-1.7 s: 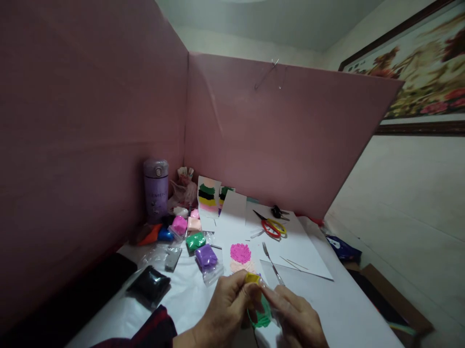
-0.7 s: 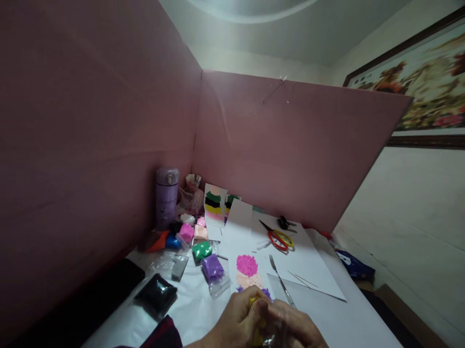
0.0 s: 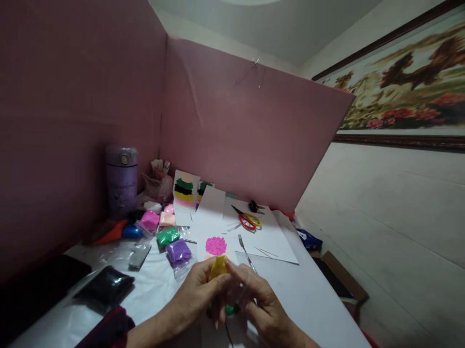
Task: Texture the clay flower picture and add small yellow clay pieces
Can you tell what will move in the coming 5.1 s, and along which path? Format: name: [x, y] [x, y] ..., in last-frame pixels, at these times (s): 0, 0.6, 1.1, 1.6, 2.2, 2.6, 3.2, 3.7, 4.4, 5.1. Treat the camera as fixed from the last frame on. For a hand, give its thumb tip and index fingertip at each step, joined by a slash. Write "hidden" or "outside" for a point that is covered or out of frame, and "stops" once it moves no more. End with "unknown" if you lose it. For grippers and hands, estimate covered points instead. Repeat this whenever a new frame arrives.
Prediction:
clear bag of yellow clay: [222, 272] [224, 280] [226, 279] [225, 270] [223, 276] [235, 250] [230, 268] [242, 272] [241, 275] [240, 276]
left hand: [237, 269]/[231, 280] [235, 267]/[233, 287] [234, 261]/[233, 279] [234, 267]/[230, 279] [240, 278]/[230, 292] [238, 284]/[237, 277] [238, 298]/[243, 319] [235, 290]/[241, 300] [227, 262]/[226, 275] [229, 262]/[227, 276]
right hand: [237, 293]/[228, 263] [237, 285]/[218, 276] [242, 280]/[223, 263] [244, 294]/[230, 262] [243, 298]/[224, 276] [240, 282]/[240, 244] [232, 301]/[230, 254] [248, 293]/[232, 266] [250, 282]/[231, 275] [248, 278]/[231, 275]

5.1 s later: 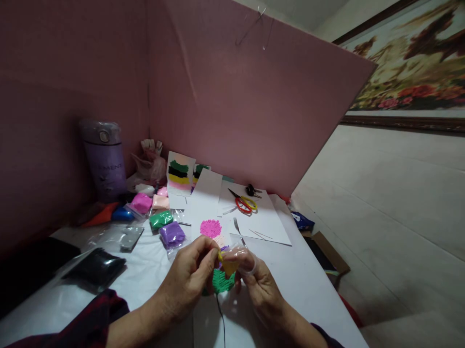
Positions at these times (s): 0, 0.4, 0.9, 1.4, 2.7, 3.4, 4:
left hand: [221, 249]/[218, 261] [217, 241]/[216, 254] [216, 243]/[216, 254] [219, 245]/[217, 255] [226, 249]/[223, 247] [232, 261]/[231, 257] [223, 247]/[225, 255]
right hand: [239, 265]/[222, 261] [238, 268]/[224, 250] [239, 268]/[228, 251] [236, 273]/[225, 252] [237, 270]/[223, 252] [237, 268]/[217, 265] [240, 266]/[223, 250]

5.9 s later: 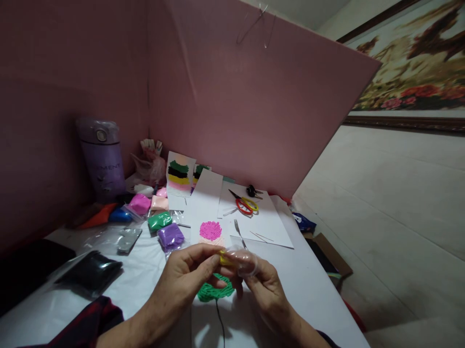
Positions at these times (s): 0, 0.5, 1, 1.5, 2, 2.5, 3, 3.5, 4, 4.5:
clear bag of yellow clay: [230, 260] [230, 261] [229, 260] [229, 260] [228, 262] [228, 258] [221, 263] [214, 258] [219, 264] [221, 253]
left hand: [227, 255]/[230, 253] [226, 257]/[232, 256] [225, 253]/[232, 252] [225, 253]/[230, 253] [226, 256]/[231, 255] [226, 252]/[231, 253] [229, 256]/[227, 254] [218, 243]/[215, 250] [224, 255]/[223, 250] [213, 246]/[212, 233]
right hand: [241, 267]/[227, 256] [240, 265]/[224, 263] [242, 266]/[224, 255] [242, 263]/[225, 260] [240, 266]/[222, 261] [240, 263]/[224, 255] [234, 275]/[222, 254] [238, 279]/[225, 257] [240, 267]/[238, 262] [247, 257]/[245, 251]

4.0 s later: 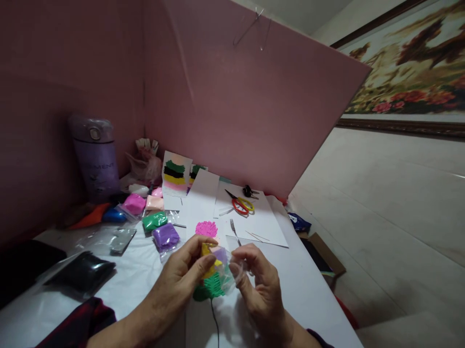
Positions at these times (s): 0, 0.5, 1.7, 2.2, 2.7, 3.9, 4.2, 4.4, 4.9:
clear bag of yellow clay: [214, 263] [216, 253] [225, 259] [223, 263] [214, 278] [219, 296] [221, 299] [222, 293] [225, 291]
left hand: [218, 254]/[218, 250] [208, 246]/[207, 232] [213, 273]/[234, 259] [224, 259]/[229, 254] [225, 270]/[222, 269] [228, 299]/[233, 306] [230, 306]/[240, 311] [230, 313]/[227, 314] [234, 305]/[235, 305]
right hand: [235, 266]/[232, 261] [242, 256]/[240, 250] [237, 290]/[235, 279] [240, 260]/[235, 258] [232, 262]/[225, 264] [224, 269]/[226, 276] [224, 268]/[227, 276] [226, 266]/[228, 274] [226, 263]/[228, 271]

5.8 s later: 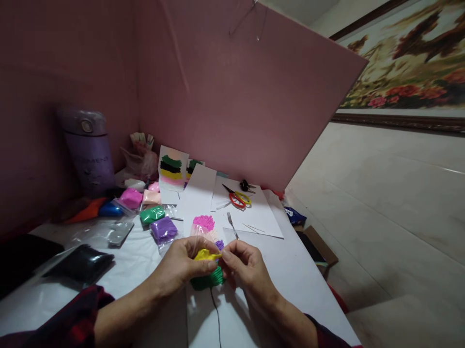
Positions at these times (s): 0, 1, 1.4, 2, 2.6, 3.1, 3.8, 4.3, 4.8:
left hand: [220, 263]/[216, 255] [222, 266]/[220, 258] [225, 264]/[214, 259] [224, 266]/[219, 261] [223, 263]/[221, 255] [224, 259]/[218, 259] [220, 263]/[219, 261] [225, 264]/[222, 258] [228, 264]/[218, 264]
right hand: [222, 248]/[224, 263] [221, 256]/[226, 267] [222, 258]/[226, 269] [223, 255]/[227, 267] [224, 253]/[228, 265] [224, 252]/[227, 264] [224, 252]/[226, 264] [223, 251]/[226, 264] [224, 246]/[224, 256]

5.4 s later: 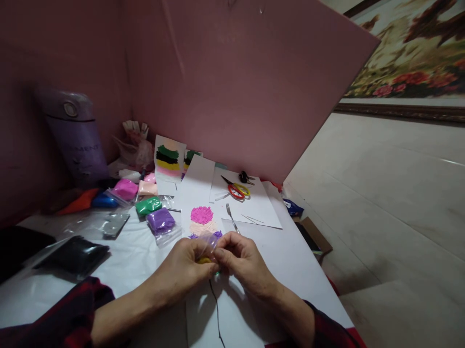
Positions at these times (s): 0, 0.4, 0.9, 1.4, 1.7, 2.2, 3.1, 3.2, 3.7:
clear bag of yellow clay: [206, 253] [209, 257] [212, 261] [205, 247] [202, 243] [204, 245] [204, 251] [204, 252] [206, 244]
left hand: [221, 267]/[219, 271] [221, 272]/[223, 271] [219, 279]/[226, 280] [221, 257]/[216, 255] [220, 253]/[215, 249] [218, 258]/[216, 250] [210, 266]/[216, 260] [212, 267]/[215, 261] [218, 252]/[215, 243]
right hand: [213, 248]/[219, 253] [217, 247]/[223, 253] [216, 246]/[225, 254] [224, 233]/[222, 249] [219, 247]/[221, 258] [220, 248]/[224, 259] [221, 254]/[225, 267] [222, 253]/[225, 266] [226, 246]/[229, 257]

